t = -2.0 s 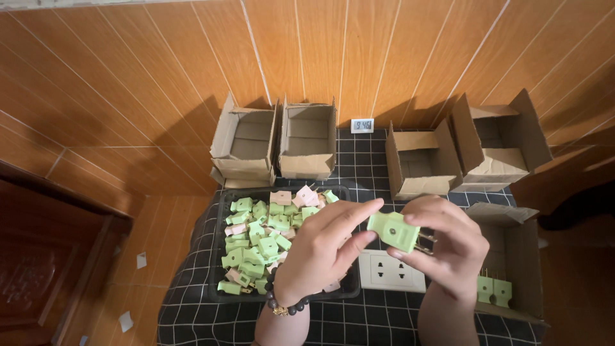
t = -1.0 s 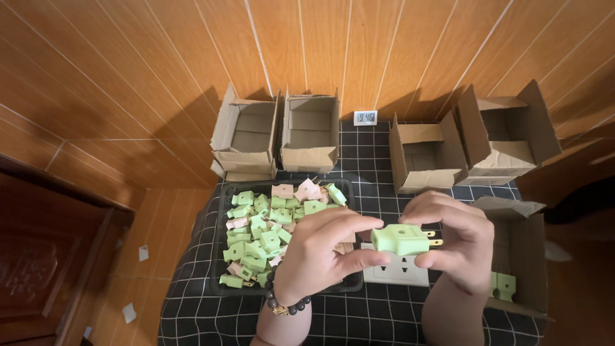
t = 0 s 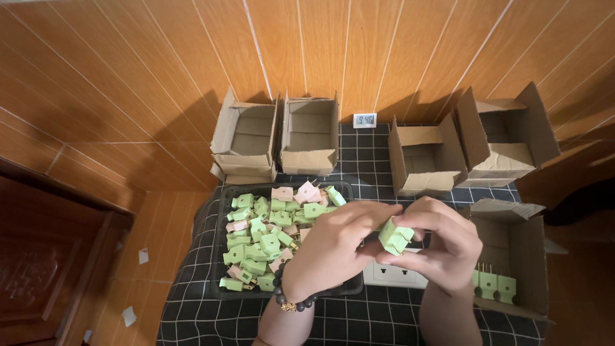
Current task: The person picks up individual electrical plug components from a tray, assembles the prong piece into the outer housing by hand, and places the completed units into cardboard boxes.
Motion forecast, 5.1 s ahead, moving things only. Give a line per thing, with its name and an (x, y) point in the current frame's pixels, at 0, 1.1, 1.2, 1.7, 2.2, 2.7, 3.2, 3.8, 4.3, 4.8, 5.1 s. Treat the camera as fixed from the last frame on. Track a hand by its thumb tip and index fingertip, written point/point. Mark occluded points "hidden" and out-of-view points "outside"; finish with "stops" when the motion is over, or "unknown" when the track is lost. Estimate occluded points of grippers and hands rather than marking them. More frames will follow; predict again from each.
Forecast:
green two-prong plug: (395, 235) (409, 225) (407, 225) (399, 219) (396, 220) (396, 230) (392, 231) (402, 229) (392, 225) (400, 226) (394, 224)
left hand: (394, 245)/(397, 209) (399, 249)/(394, 221) (397, 245)/(393, 218) (382, 224)/(379, 194) (382, 233)/(378, 203) (383, 247)/(384, 225) (396, 250)/(396, 232) (390, 249)/(382, 215) (372, 219)/(385, 192) (383, 239)/(380, 202) (372, 220)/(378, 194)
right hand: (378, 259)/(399, 223) (419, 226)/(419, 215) (419, 230)/(418, 218) (395, 240)/(418, 203) (394, 243)/(412, 204) (394, 241)/(400, 202) (384, 231)/(388, 198) (408, 254)/(410, 207) (387, 246)/(396, 222) (405, 254)/(410, 206) (394, 251)/(404, 217)

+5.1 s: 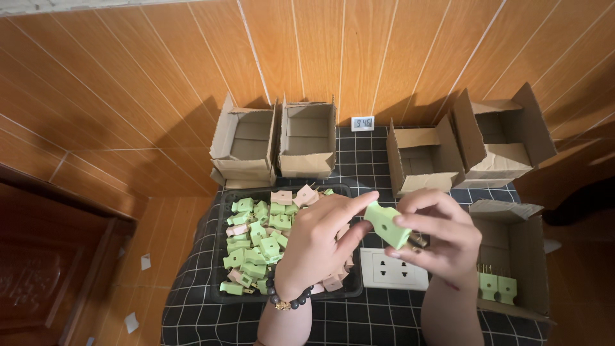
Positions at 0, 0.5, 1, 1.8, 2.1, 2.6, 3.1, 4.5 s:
green two-prong plug: (388, 225) (390, 223) (401, 235) (390, 283) (383, 263) hidden hidden hidden
left hand: (367, 222)/(372, 195) (370, 227)/(372, 199) (389, 270)/(379, 226) (390, 299)/(389, 279) (381, 273)/(380, 253) (379, 265)/(378, 262) (385, 260)/(381, 263) (410, 270)/(407, 272)
right hand: (389, 251)/(397, 218) (394, 246)/(404, 210) (418, 256)/(399, 216) (400, 277)/(394, 280) (383, 307)/(386, 287) (378, 309)/(379, 294) (377, 307)/(381, 297) (380, 303)/(382, 298)

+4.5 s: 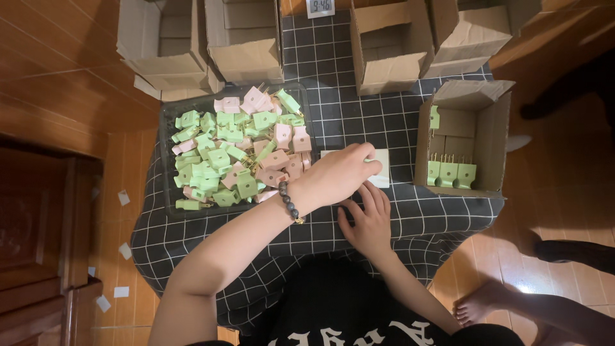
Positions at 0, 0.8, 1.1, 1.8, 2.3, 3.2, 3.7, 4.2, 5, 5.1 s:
green two-prong plug: hidden hidden hidden (350, 164) (337, 199) (436, 112) (431, 120) stops
left hand: (367, 171)/(364, 174) (370, 169)/(369, 174) (358, 174)/(365, 174) (365, 180)/(358, 155) (341, 210)/(348, 194) (328, 222)/(334, 210) (326, 223)/(333, 212) (329, 225)/(335, 214) (247, 151)/(235, 140) (252, 158)/(238, 145)
right hand: (342, 208)/(343, 202) (342, 217)/(350, 205) (341, 213)/(349, 197) (345, 210)/(348, 196) (356, 216)/(365, 191) (439, 116)/(444, 116) (447, 133)/(442, 127) (423, 213)/(429, 184) (384, 207)/(390, 189) (371, 201)/(374, 185)

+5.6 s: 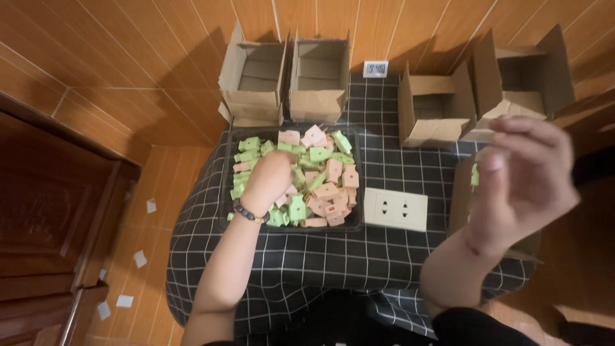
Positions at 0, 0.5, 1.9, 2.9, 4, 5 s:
green two-prong plug: hidden (336, 138) (421, 149) (418, 142) (424, 144) (419, 136)
left hand: (290, 171)/(298, 165) (329, 152)/(326, 136) (400, 139)/(415, 118) (415, 159)/(418, 134) (419, 154)/(414, 110) (402, 142)/(399, 117)
right hand: (491, 151)/(495, 138) (486, 134)/(486, 122) (430, 166)/(429, 147) (419, 152)/(428, 118) (429, 159)/(436, 137) (424, 155)/(432, 128)

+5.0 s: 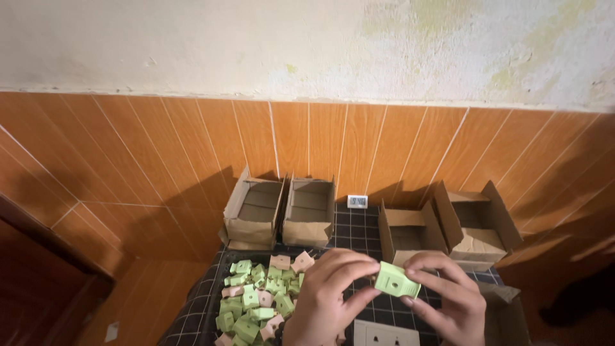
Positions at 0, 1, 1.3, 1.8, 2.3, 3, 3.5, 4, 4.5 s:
green two-prong plug: (397, 282) (395, 283) (391, 284) (394, 287) (386, 287) (385, 289) (387, 286) (389, 290) (383, 289)
left hand: (383, 287)/(377, 265) (386, 302)/(373, 266) (383, 289)/(377, 262) (384, 303)/(375, 264) (385, 303)/(378, 269) (387, 301)/(383, 267) (386, 287)/(390, 264) (388, 310)/(375, 271) (378, 285)/(383, 265)
right hand: (405, 299)/(407, 273) (406, 299)/(400, 269) (392, 310)/(396, 283) (406, 302)/(402, 272) (397, 289)/(393, 261) (389, 288)/(379, 262) (393, 309)/(400, 274) (414, 303)/(400, 276) (389, 305)/(389, 278)

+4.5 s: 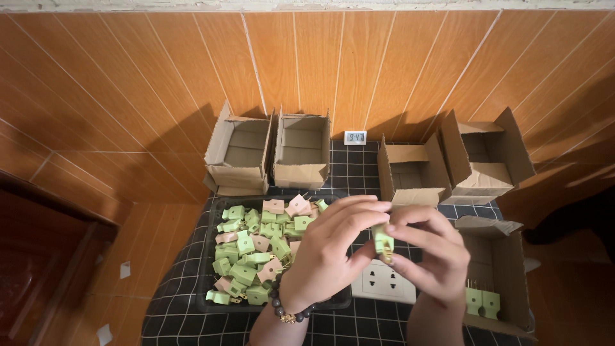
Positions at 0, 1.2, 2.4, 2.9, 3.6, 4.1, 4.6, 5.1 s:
green two-prong plug: (382, 239) (396, 247) (398, 230) (395, 233) (389, 224) (391, 231) (417, 298) (361, 267)
left hand: (378, 235)/(385, 216) (381, 247)/(399, 226) (392, 241)/(391, 214) (384, 239)/(386, 216) (380, 239)/(370, 213) (371, 229)/(372, 200) (393, 311)/(397, 265) (356, 281)/(363, 261)
right hand: (388, 254)/(390, 227) (395, 253)/(409, 237) (380, 251)/(409, 248) (387, 251)/(410, 215) (409, 246)/(418, 207) (399, 258)/(418, 224) (434, 322)/(445, 280) (382, 301)/(388, 279)

